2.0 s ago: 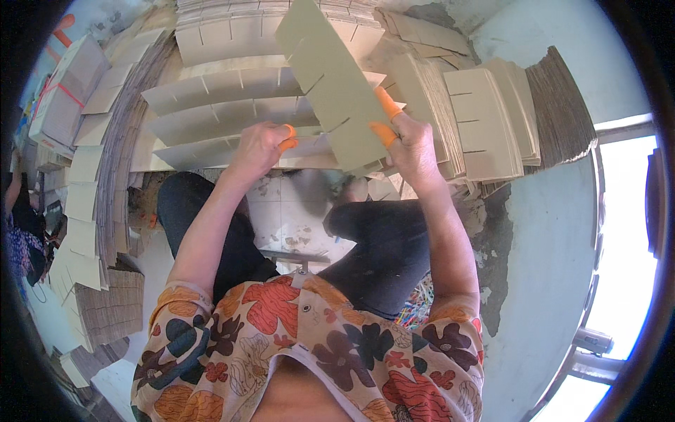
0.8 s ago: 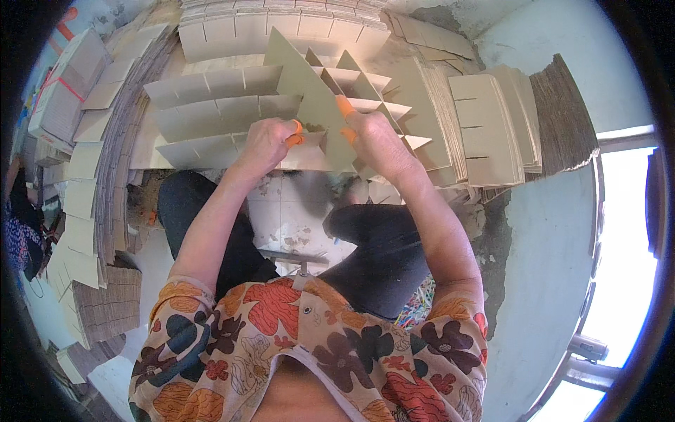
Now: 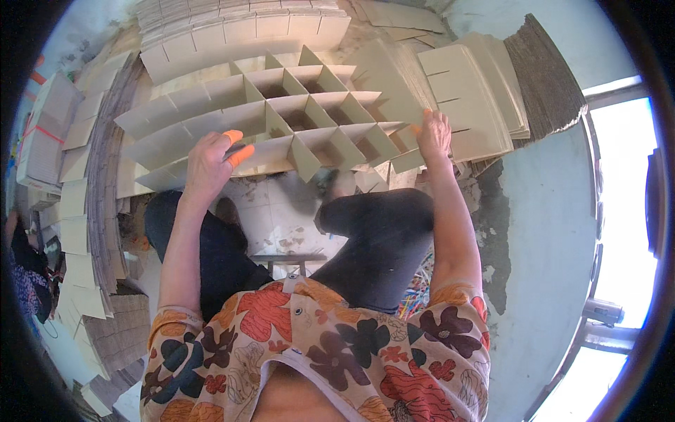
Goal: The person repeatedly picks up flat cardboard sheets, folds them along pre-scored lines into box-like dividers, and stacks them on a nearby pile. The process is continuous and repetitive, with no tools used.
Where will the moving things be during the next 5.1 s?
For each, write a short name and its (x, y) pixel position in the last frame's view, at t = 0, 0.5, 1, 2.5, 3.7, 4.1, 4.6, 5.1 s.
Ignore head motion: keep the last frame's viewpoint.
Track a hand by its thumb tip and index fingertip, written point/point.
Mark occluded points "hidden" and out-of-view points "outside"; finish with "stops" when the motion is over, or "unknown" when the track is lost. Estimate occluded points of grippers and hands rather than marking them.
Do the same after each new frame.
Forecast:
cardboard divider grid: (264, 121) (264, 121) (224, 127) (252, 120) (252, 123) (218, 128) (206, 144) (244, 118)
short slotted cardboard sheet: (388, 95) (353, 60) (234, 101) (222, 124) (213, 129) stops
short slotted cardboard sheet: hidden hidden hidden hidden (412, 45) (208, 106) (176, 119) (167, 125)
left hand: (247, 151)/(237, 136) (231, 157)/(225, 144) (234, 155)/(229, 148) (233, 150)/(230, 143) (199, 162)/(188, 147) (197, 164)/(191, 159) stops
right hand: (416, 127)/(425, 112) (385, 97)/(402, 65) (286, 130)/(291, 119) (269, 173)/(258, 136) (444, 90)/(447, 85) (279, 114)/(282, 76) (225, 127)/(223, 94) (217, 143)/(212, 111)

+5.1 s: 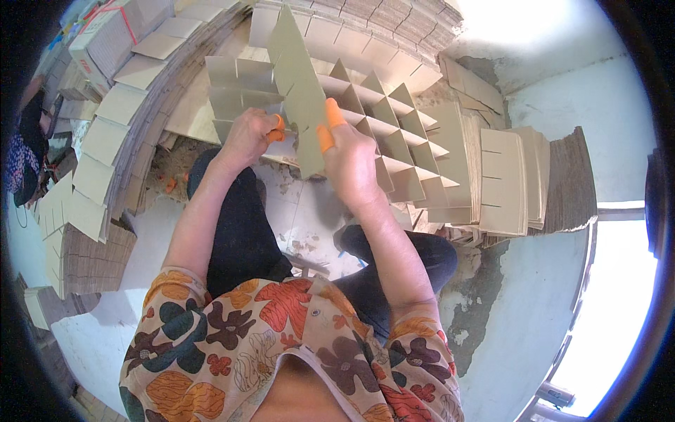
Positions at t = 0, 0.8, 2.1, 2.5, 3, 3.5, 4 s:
cardboard divider grid: (337, 121) (340, 124) (367, 123) (332, 124) (321, 122) (321, 121) (310, 121)
short slotted cardboard sheet: (298, 93) (290, 106) (290, 106) (290, 106) (290, 106) (290, 106) hidden
short slotted cardboard sheet: hidden hidden (283, 77) (257, 82) (248, 91) (242, 101) hidden
left hand: (280, 137)/(274, 131) (273, 140)/(278, 122) (235, 131)/(230, 121) (239, 129)/(234, 122) (240, 129)/(237, 121) (237, 129)/(236, 118) (262, 113)/(284, 70)
right hand: (322, 133)/(332, 104) (415, 154)/(421, 135) (317, 122)/(339, 79) (283, 120)/(289, 97) (268, 133)/(274, 126) (258, 152)/(261, 127) (350, 132)/(360, 114)

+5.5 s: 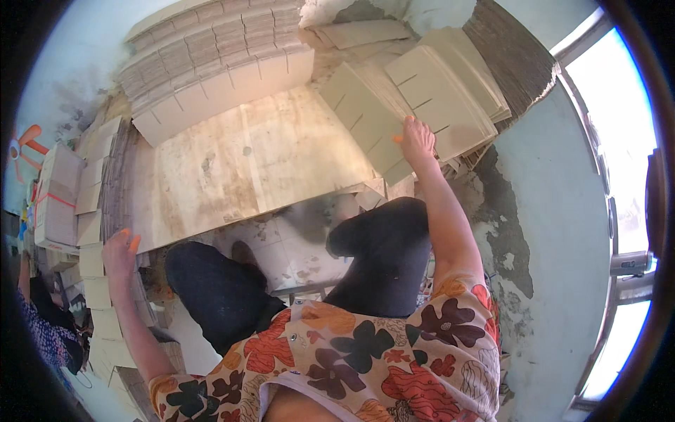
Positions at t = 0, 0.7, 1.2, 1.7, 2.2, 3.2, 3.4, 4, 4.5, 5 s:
short slotted cardboard sheet: (367, 118) (394, 47) (323, 35) (327, 36) (316, 48) (322, 43) (321, 43) (317, 45) (315, 49) (311, 53)
long slotted cardboard strip: (224, 95) (224, 95) (224, 95) (222, 98) (244, 121) (268, 135) (275, 130) stops
long slotted cardboard strip: hidden hidden hidden hidden (216, 75) (216, 75) (216, 75) (222, 81) (222, 83) (232, 84)
left hand: (134, 240)/(126, 236) (189, 170)/(176, 161) (270, 71)/(267, 59) (269, 73)/(270, 71) (292, 85)/(295, 81) (286, 86)/(275, 73) (273, 72)/(265, 55) (267, 72)/(268, 68) (261, 75)/(266, 70) (278, 75)/(278, 75)
right hand: (396, 137)/(408, 127) (415, 93)/(423, 94) (342, 73)/(355, 58) (339, 73)/(351, 52) (337, 91)/(344, 62) (340, 108)/(344, 69) (338, 108)/(344, 66) (338, 104)/(341, 62) (337, 105)/(339, 63) (335, 106)/(334, 64)

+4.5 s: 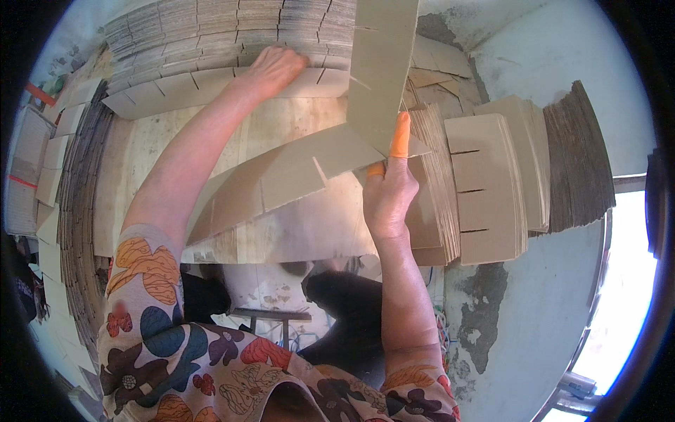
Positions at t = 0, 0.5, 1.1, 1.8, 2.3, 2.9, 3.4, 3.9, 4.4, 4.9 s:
short slotted cardboard sheet: (380, 76) (372, 80) (371, 85) (355, 90) (356, 98) (340, 173) (357, 202) stops
long slotted cardboard strip: (285, 174) (284, 178) (281, 191) (279, 191) (277, 199) (256, 223) (261, 225) (255, 235) (250, 236) (241, 242)
long slotted cardboard strip: (221, 84) (226, 115) (274, 149) (281, 145) (274, 173) (255, 297) (225, 357) (225, 357) (225, 357) (228, 231)
long slotted cardboard strip: hidden (205, 78) (205, 78) (214, 82) (218, 98) (239, 170) (200, 166) stops
short slotted cardboard sheet: hidden hidden hidden hidden hidden (399, 167) (401, 162) (452, 144) (333, 180) (333, 182)
left hand: (287, 70)/(296, 65) (310, 85)/(310, 84) (314, 68)/(298, 48) (301, 57)/(300, 55) (317, 69)/(312, 64) (278, 145)/(268, 125) (231, 216)/(219, 208) (241, 235)/(235, 220) (251, 235)/(244, 224) (235, 188)/(232, 175)
right hand: (376, 166)/(408, 115) (373, 164)/(400, 115) (370, 175)/(390, 128) (365, 178)/(381, 128) (365, 186)/(379, 134) (377, 214)/(366, 178) (422, 209)/(439, 197) (455, 205)/(469, 198) (385, 226)/(398, 185) (385, 224)/(395, 181)

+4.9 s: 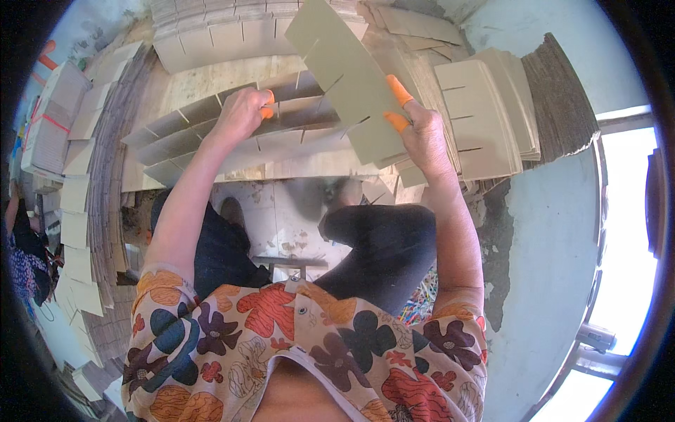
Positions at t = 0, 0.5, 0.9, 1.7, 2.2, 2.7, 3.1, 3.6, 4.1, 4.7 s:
short slotted cardboard sheet: (348, 84) (338, 101) (334, 101) (329, 114) stops
short slotted cardboard sheet: hidden hidden hidden (402, 91) (402, 102) (333, 72) (301, 91) (290, 100) (279, 115) (287, 117)
left hand: (266, 114)/(265, 102) (269, 114)/(267, 106) (284, 115)/(280, 97) (300, 139)/(292, 132) (281, 136)/(273, 123) (273, 143)/(267, 132) (277, 145)/(271, 139) (277, 144)/(272, 137) (273, 139)/(270, 135) (273, 140)/(270, 134)
right hand: (389, 118)/(392, 80) (375, 129)/(371, 94) (370, 117)/(353, 85) (385, 129)/(381, 114) (428, 128)/(440, 119) (389, 101)/(398, 65) (346, 119)/(338, 92) (333, 128)/(324, 116) (313, 153)/(305, 127) (420, 141)/(430, 130)

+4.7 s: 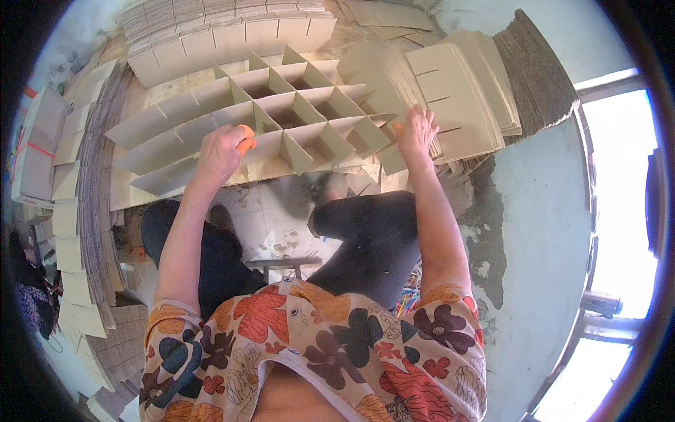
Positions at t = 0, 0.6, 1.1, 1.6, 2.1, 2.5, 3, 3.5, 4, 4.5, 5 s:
long slotted cardboard strip: (262, 148) (259, 147) (260, 149) (240, 153) (240, 153) (235, 153) (234, 155) (234, 153) (236, 154) (235, 154) (221, 157)
short slotted cardboard sheet: (378, 90) (377, 88) (390, 73) (316, 63) (285, 62) (227, 95) (221, 102) (224, 114) (223, 127) stops
short slotted cardboard sheet: hidden hidden hidden (295, 129) (295, 129) (295, 129) (295, 129) (295, 129) (292, 113) (319, 97) (248, 86)
left hand: (251, 142)/(248, 137) (252, 140)/(248, 136) (251, 144)/(249, 135) (217, 152)/(208, 135) (212, 157)/(203, 141) (220, 153)/(214, 147) (220, 151)/(216, 148) (219, 150)/(216, 145) (220, 154)/(215, 147) (218, 154)/(214, 144) (190, 162)/(185, 155)
right hand: (398, 127)/(406, 115) (404, 125)/(411, 109) (421, 108)/(429, 93) (357, 93)/(368, 91) (331, 82)/(340, 67) (273, 107)/(268, 77) (265, 109)/(262, 89) (251, 124)/(242, 110) (303, 103)/(317, 78) (342, 92)/(344, 94) (251, 78)/(255, 41)

